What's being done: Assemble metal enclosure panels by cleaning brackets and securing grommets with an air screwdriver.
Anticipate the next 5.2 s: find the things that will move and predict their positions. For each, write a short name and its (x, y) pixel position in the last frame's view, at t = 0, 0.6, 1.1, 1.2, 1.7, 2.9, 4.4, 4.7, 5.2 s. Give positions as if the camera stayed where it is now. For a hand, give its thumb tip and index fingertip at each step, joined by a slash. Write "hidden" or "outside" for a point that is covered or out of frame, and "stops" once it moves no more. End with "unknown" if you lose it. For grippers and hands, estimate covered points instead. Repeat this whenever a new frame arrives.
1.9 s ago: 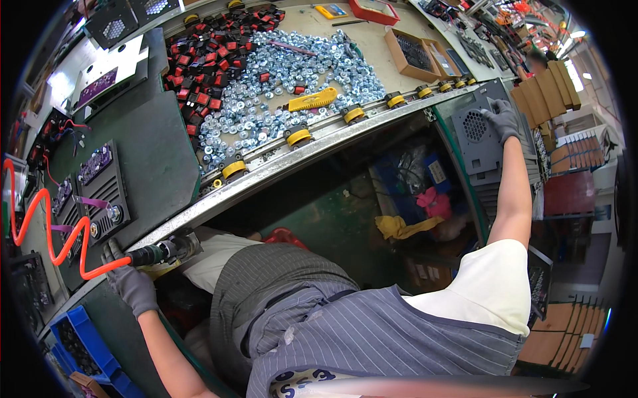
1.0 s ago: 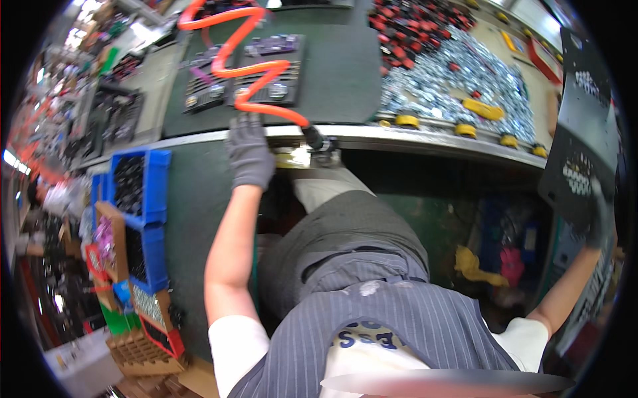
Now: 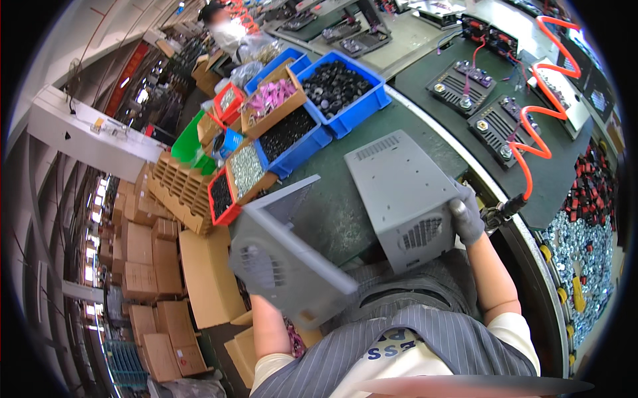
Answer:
gray vented metal enclosure panel: (402, 189) (383, 179) (388, 173) (385, 172) (370, 169) stops
gray vented metal enclosure panel: (282, 254) (350, 214) (362, 210) (362, 210) (362, 209) (364, 214) stops
left hand: (249, 240)/(256, 226) (339, 243)/(346, 225) (372, 268)/(359, 231) (371, 268)/(358, 231) (376, 267)/(367, 232) (378, 268)/(374, 232) (374, 215)/(363, 176) (365, 218)/(357, 190) (364, 209)/(359, 196)
right hand: (457, 204)/(438, 202) (439, 178)/(443, 157) (442, 182)/(445, 163) (440, 182)/(443, 162) (366, 156)/(369, 127) (349, 117)/(339, 103) (390, 209)/(379, 163) (403, 206)/(401, 163) (418, 188)/(403, 170)

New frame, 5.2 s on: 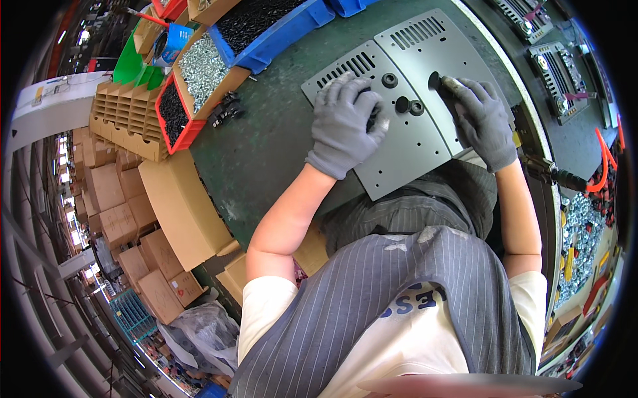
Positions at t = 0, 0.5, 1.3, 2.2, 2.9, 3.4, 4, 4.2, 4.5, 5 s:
pneumatic air screwdriver: (546, 172) (546, 172) (546, 172) (546, 172) (546, 172) (547, 175) (596, 192) (599, 139) (575, 74) (577, 81)
black rubber grommet: hidden hidden hidden (347, 99) (341, 87) (343, 91) (346, 96) stops
black rubber grommet: (402, 104) (402, 104) (402, 104) (399, 91) (408, 86) stops
left hand: (386, 118)/(381, 99) (369, 115)/(343, 72) (329, 147)/(319, 124) (356, 122)/(347, 105) (356, 94)/(351, 83) (443, 74)/(439, 61) (361, 175)/(314, 123) (377, 204)/(339, 146) (380, 201)/(343, 144) (384, 198)/(345, 144)
right hand: (466, 106)/(451, 77) (475, 104)/(473, 82) outside (405, 94)/(404, 82) (507, 193)/(506, 188) (530, 179)/(538, 164) (567, 179)/(588, 165) (584, 120)/(594, 103) (555, 59)/(561, 36) (533, 69)/(538, 47)

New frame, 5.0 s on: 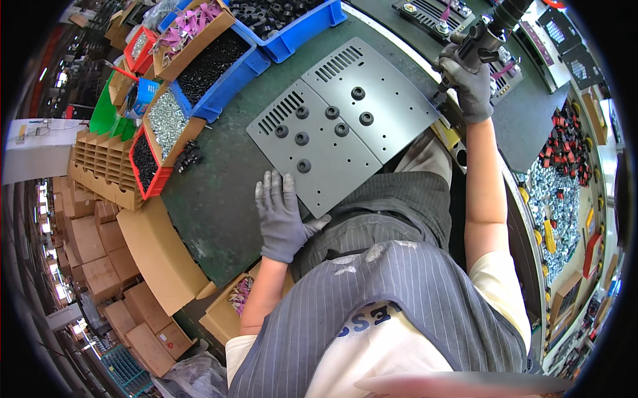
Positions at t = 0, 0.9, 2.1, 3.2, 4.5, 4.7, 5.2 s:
pneumatic air screwdriver: (476, 50) (460, 61) (466, 63) (472, 67) (373, 137) (363, 144) (369, 80)
handful of silver screws: hidden hidden (167, 123) (177, 144) (334, 186) (334, 186) (278, 173)
left hand: (333, 218)/(289, 174) (190, 141)/(185, 130) (161, 114)/(164, 110) (168, 134)/(171, 121) (322, 156)/(345, 165) (326, 156)/(345, 167) (279, 146)/(297, 153)
right hand: (446, 62)/(449, 41) (465, 60)/(465, 48) (473, 64)/(473, 52) (469, 62)/(476, 46) (346, 162)/(333, 75) (347, 171)/(341, 84) (405, 77)/(378, 35)

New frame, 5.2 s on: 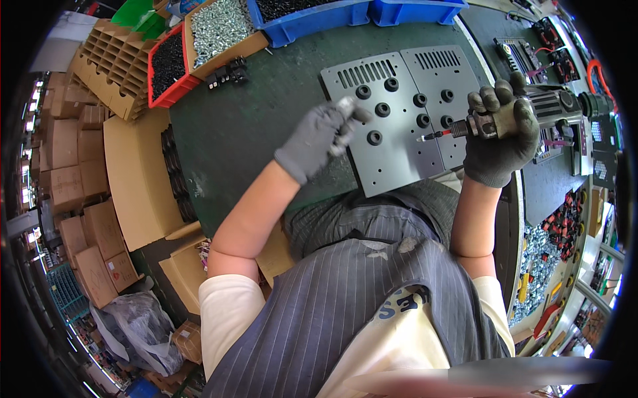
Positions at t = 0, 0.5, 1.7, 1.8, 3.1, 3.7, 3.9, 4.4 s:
pneumatic air screwdriver: (523, 112) (461, 45) outside outside (518, 121) (517, 93) (515, 78) (446, 8)
handful of silver screws: (341, 131) hidden hidden hidden (365, 150) hidden hidden hidden
black rubber grommet: (363, 92) (319, 70) (335, 83) stops
black rubber grommet: (392, 85) (392, 85) (392, 85) (392, 85) (392, 85) (392, 85) (388, 84) (390, 70)
left hand: (359, 105)/(368, 120) (329, 80)/(322, 64) (331, 74)/(329, 66) (323, 70)/(324, 64) (369, 121)/(391, 120) (391, 93)/(398, 92) (391, 88)/(386, 75) (397, 75)/(390, 62)
right hand: (528, 120)/(517, 72) (448, 48)/(431, 16) (356, 29)/outside (367, 34)/outside (505, 129)/(507, 66) (528, 90)/(509, 55) (512, 72)/(500, 44) (424, 13)/outside

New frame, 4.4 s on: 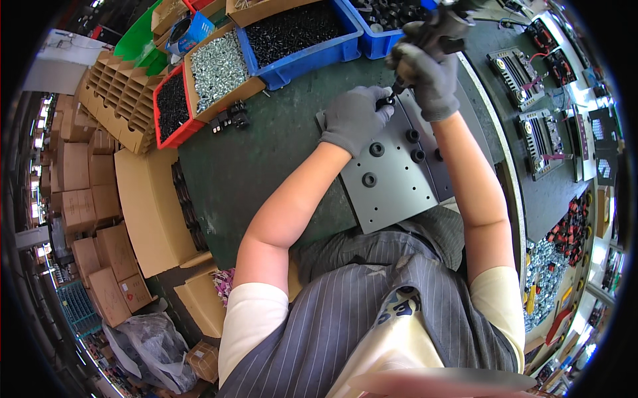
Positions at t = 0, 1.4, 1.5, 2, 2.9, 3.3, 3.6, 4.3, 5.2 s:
pneumatic air screwdriver: (434, 38) (528, 157) (530, 164) (543, 190) (495, 63) (436, 36) (429, 31) (509, 116) (535, 159)
handful of silver screws: hidden (382, 174) (383, 177) (397, 190) hidden hidden (343, 117) (344, 155) (396, 185)
black rubber grommet: (413, 136) (413, 136) (413, 136) (413, 136) (404, 90) (407, 95) stops
left hand: (392, 109)/(384, 95) (386, 143)/(399, 146) (388, 146)/(404, 149) (412, 158)/(428, 165) (404, 98)/(397, 85) (403, 96)/(396, 84) (349, 93)/(361, 89) (341, 133)/(350, 121) (411, 162)/(423, 164)
right hand: (411, 47)/(408, 28) (516, 166)/(513, 105) (516, 175)/(516, 115) (538, 202)/(543, 150) (478, 59)/(474, 42) (411, 44)/(413, 35) (406, 44)/(403, 33) (495, 127)/(485, 70) (543, 167)/(532, 119)

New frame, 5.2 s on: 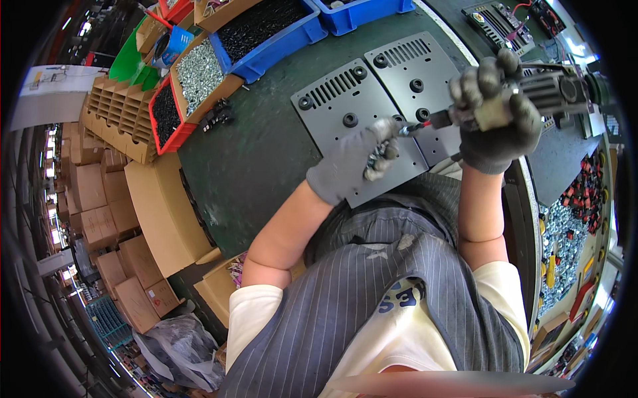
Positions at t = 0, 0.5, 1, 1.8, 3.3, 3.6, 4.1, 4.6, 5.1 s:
pneumatic air screwdriver: (518, 101) (524, 58) outside outside (545, 145) (556, 147) (560, 124) (543, 104) (533, 90)
handful of silver screws: (378, 154) hidden hidden (321, 96) (409, 177) hidden hidden hidden (417, 91)
black rubber grommet: (417, 86) (416, 65) (430, 46) stops
black rubber grommet: (423, 114) (423, 114) (423, 114) (423, 114) (423, 114) (424, 116) (485, 127) stops
left hand: (389, 128)/(405, 130) (420, 74)/(414, 59) (434, 52)/(428, 42) (323, 71)/(336, 60) (421, 141)/(435, 158) (425, 123)/(417, 102) (485, 135)/(483, 118) (488, 136)/(480, 125) (429, 67)/(438, 67)
right hand: (529, 109)/(505, 56) (524, 55)/(509, 36) outside outside (560, 155)/(552, 103) (569, 153)/(561, 109) (552, 122)/(552, 90) (519, 110)/(522, 83) (511, 101)/(508, 74)

